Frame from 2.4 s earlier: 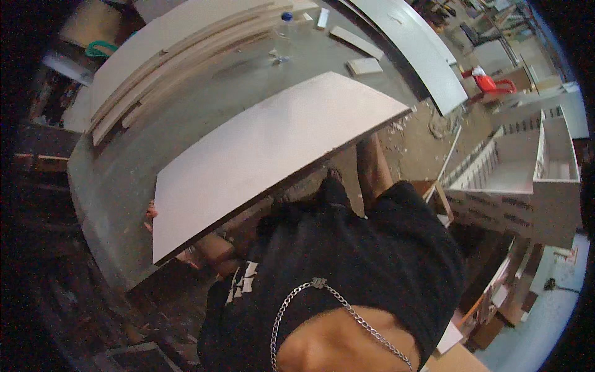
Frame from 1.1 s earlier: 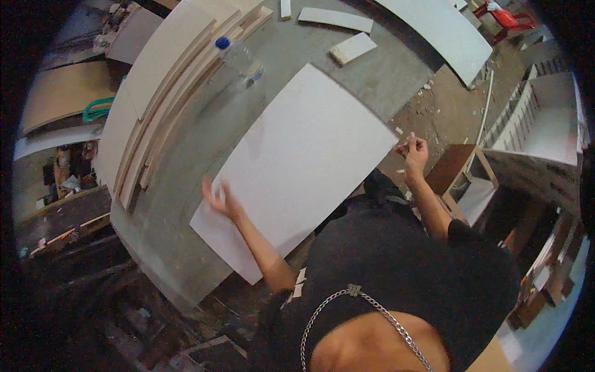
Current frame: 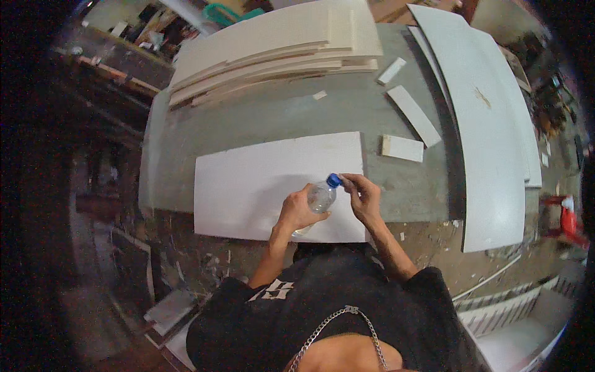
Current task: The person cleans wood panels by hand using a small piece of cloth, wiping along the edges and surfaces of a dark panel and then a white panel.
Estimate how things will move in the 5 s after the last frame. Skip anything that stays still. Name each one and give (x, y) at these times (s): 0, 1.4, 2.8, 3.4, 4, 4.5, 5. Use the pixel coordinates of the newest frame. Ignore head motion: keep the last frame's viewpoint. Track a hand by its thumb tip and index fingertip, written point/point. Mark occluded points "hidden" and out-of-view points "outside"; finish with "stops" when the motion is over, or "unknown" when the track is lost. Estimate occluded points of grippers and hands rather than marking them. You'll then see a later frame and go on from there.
clear plastic bottle with blue cap: (319, 199) (279, 156) (286, 142) (315, 149) (266, 101) (264, 107) (264, 107)
small piece of cloth: (346, 184) hidden (338, 141) (342, 151) (353, 164) (362, 175) (370, 152)
left hand: (328, 215)/(316, 190) (292, 157)/(278, 142) (282, 155)/(282, 130) (311, 163)/(312, 137) (283, 101)/(262, 93) (306, 134)/(290, 124) (318, 137)/(304, 126)
right hand: (347, 182)/(344, 174) (325, 157)/(334, 139) (338, 139)/(339, 136) (342, 146)/(340, 141) (362, 157)/(365, 138) (368, 186)/(363, 175) (369, 160)/(372, 161)

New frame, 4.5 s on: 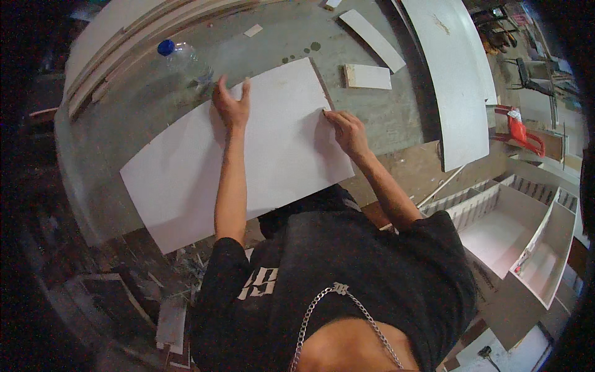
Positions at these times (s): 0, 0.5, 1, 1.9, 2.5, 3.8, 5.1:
small piece of cloth: (326, 113) (328, 85) (338, 113) (336, 113) (337, 110) stops
left hand: (247, 80)/(222, 74) (264, 80)/(242, 72) (266, 83)/(250, 79) (269, 62)/(255, 69) (271, 61)/(258, 67) stops
right hand: (336, 123)/(329, 112) (329, 94)/(331, 95) (336, 117)/(339, 117) (335, 112)/(342, 119) (335, 106)/(345, 114) (343, 111)/(345, 113) (337, 111)/(343, 117)

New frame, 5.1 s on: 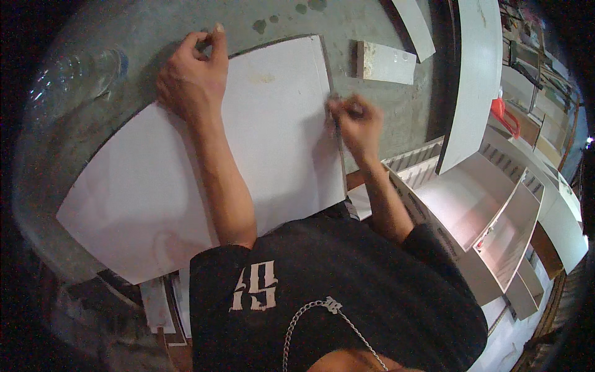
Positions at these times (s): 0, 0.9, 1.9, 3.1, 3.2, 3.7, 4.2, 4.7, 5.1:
small piece of cloth: (333, 101) (327, 78) (330, 36) hidden hidden hidden hidden hidden hidden
left hand: (226, 29)/(205, 38) (229, 32)/(210, 42) (228, 29)/(218, 39) (224, 83)/(201, 57) (215, 79)/(193, 55) (218, 73)/(198, 47) (216, 71)/(201, 49) (213, 73)/(198, 53) (216, 72)/(206, 52)
right hand: (329, 103)/(336, 112) (322, 68)/(332, 79) (325, 39)/(338, 51) (255, 101)/(274, 66) (249, 123)/(265, 87) (269, 104)/(290, 63) (267, 97)/(282, 55) (258, 92)/(277, 52) (285, 69)/(313, 36)

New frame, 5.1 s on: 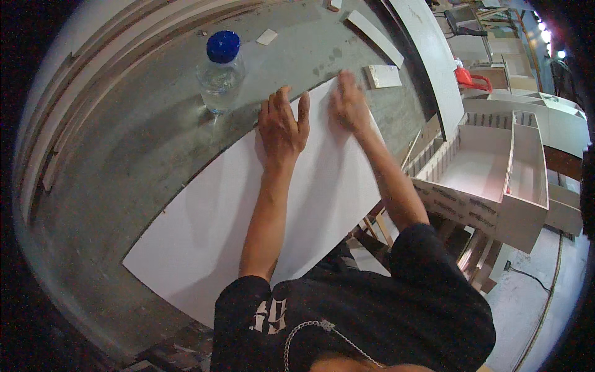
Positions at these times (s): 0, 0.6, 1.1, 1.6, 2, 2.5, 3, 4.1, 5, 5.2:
small piece of cloth: hidden hidden (332, 73) (319, 82) (309, 88) (255, 113) (261, 110) (248, 110) (229, 130) (262, 101)
left hand: (302, 96)/(285, 88) (298, 97)/(282, 91) (294, 98)/(277, 91) (350, 119)/(317, 124) (347, 112)/(313, 117) (358, 108)/(316, 112) (359, 107)/(318, 111) unknown
right hand: (324, 99)/(333, 73) (332, 93)/(336, 72) (341, 81)/(333, 78) (321, 84)/(319, 79) (308, 90)/(308, 85) (264, 112)/(266, 104) (259, 113)/(258, 105) (255, 115)/(258, 96) (233, 129)/(239, 116) (264, 101)/(273, 92)

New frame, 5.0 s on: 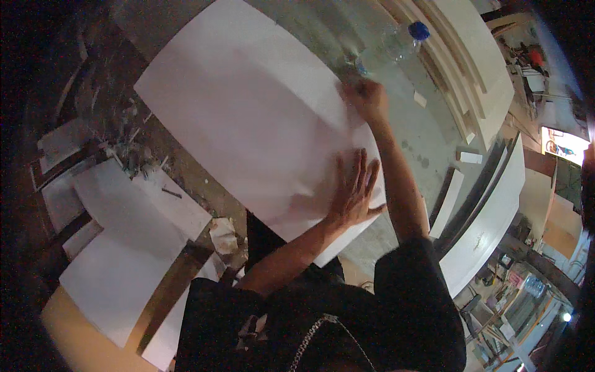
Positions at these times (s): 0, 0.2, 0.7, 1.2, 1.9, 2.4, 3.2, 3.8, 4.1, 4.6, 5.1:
small piece of cloth: (342, 86) (370, 113) (317, 60) (324, 68) (326, 68) (322, 50) (314, 62) (279, 32) (275, 31) (271, 28) (290, 39)
left hand: (388, 205)/(376, 162) (377, 220)/(385, 178) (346, 226)/(377, 197) (353, 225)/(383, 195) (354, 230)/(383, 199) (359, 226)/(387, 195) (302, 180)/(352, 158) (299, 192)/(349, 170) (304, 190)/(352, 167) (305, 193)/(357, 164) (309, 193)/(359, 166)
right hand: (344, 87)/(354, 94) (371, 114)/(380, 122) (322, 65)/(332, 71) (315, 64)/(331, 74) (319, 63)/(330, 73) (323, 49)/(328, 52) (310, 60)/(317, 60) (281, 36)/(285, 33) (277, 33)/(284, 31) (277, 36)/(282, 32) (286, 40)/(291, 40)

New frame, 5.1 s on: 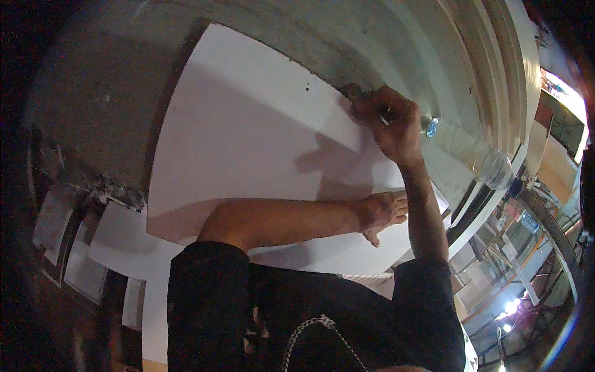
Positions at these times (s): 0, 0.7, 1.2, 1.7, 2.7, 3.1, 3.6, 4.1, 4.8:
small piece of cloth: (354, 96) (378, 63) (353, 108) (345, 101) (302, 52) (274, 31) (307, 62) (289, 43) (234, 7)
right hand: (351, 101)/(354, 96) (380, 65)/(381, 65) (363, 119)/(363, 108) (352, 114)/(351, 113) (317, 57)/(329, 64) (287, 45)/(303, 48) (293, 61)/(310, 64) (297, 51)/(307, 52) (238, 1)/outside

